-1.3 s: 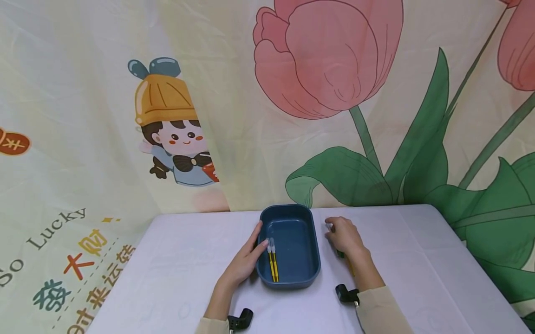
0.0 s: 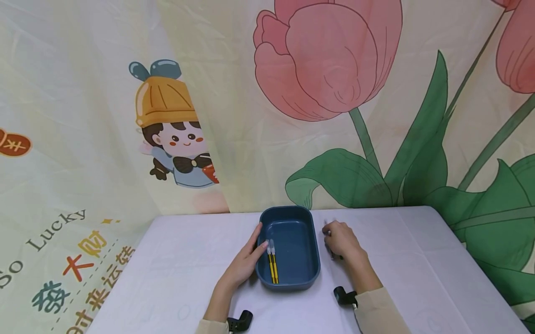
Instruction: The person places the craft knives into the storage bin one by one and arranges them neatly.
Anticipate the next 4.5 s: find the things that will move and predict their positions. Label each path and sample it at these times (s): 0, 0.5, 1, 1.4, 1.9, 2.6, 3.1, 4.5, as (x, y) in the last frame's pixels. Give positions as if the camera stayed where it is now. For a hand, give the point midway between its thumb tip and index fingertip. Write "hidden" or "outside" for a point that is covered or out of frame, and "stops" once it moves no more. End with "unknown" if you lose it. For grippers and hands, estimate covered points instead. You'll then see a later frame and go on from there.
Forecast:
silver craft knife: (329, 239) (327, 237) (326, 234) (325, 227) (323, 224) (313, 224) (305, 227) (288, 237)
right hand: (310, 233) (309, 229) (307, 224) (307, 219) (304, 215) (294, 216) (286, 219) (269, 230)

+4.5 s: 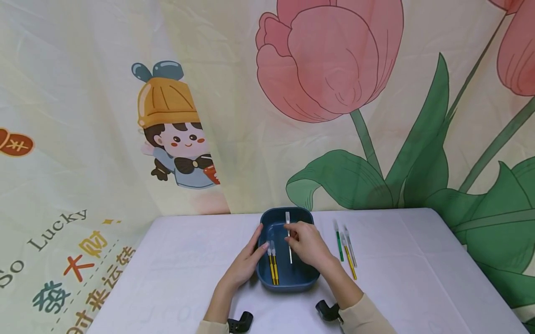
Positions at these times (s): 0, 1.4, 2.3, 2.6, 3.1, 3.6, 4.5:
silver craft knife: (289, 238) (280, 254) (280, 260) stops
right hand: (270, 231) (262, 245) (261, 253) (261, 254) (261, 256) (261, 256) (264, 242)

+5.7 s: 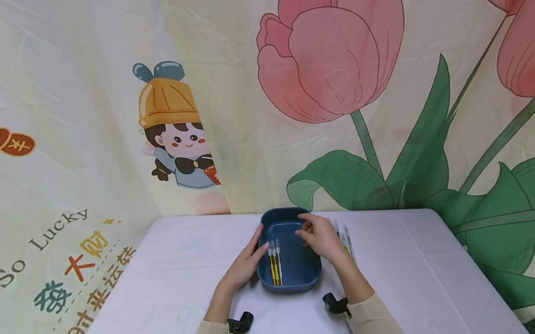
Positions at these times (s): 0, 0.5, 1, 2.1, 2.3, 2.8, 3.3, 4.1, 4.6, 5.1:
right hand: (283, 223) (292, 218) (300, 217) (311, 221) (312, 222) (316, 222) (318, 225) (314, 234) (314, 235) (312, 238)

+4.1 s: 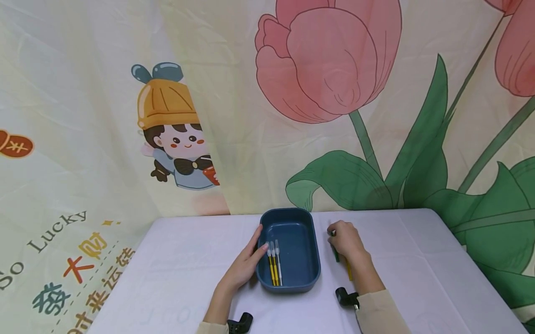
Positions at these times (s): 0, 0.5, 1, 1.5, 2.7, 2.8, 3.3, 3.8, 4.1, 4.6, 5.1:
green craft knife: (335, 243) (332, 245) (332, 247) (332, 245) (328, 237) (327, 235) (322, 231) (318, 229) (312, 229) (305, 232) (300, 234)
right hand: (314, 234) (313, 235) (312, 238) (311, 237) (307, 226) (307, 225) (302, 221) (299, 219) (294, 221) (287, 223) (282, 226)

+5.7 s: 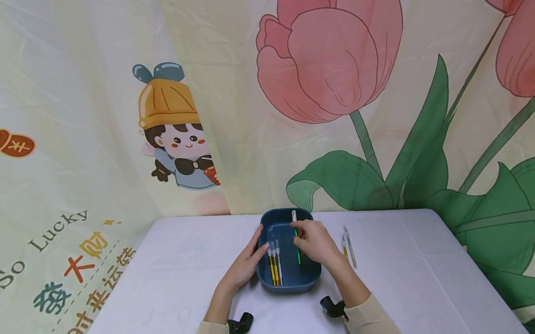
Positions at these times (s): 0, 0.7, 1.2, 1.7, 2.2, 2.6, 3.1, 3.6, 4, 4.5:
green craft knife: (297, 238) (292, 244) (289, 248) (285, 254) (284, 259) stops
right hand: (278, 230) (273, 235) (270, 239) (266, 246) (265, 249) (264, 251) (264, 254) (265, 255) (271, 242) (281, 231)

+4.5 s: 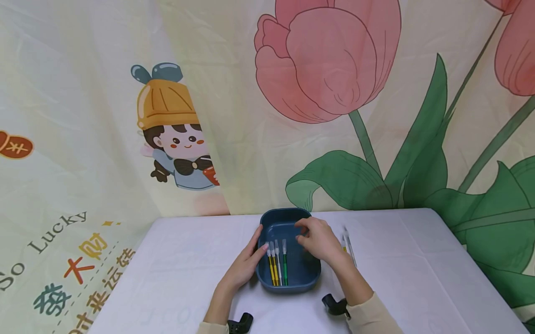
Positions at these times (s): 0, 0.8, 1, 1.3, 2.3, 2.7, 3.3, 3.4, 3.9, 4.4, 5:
right hand: (281, 231) (300, 219) (306, 220) (313, 222) (323, 232) (322, 236) (321, 239) (320, 241) stops

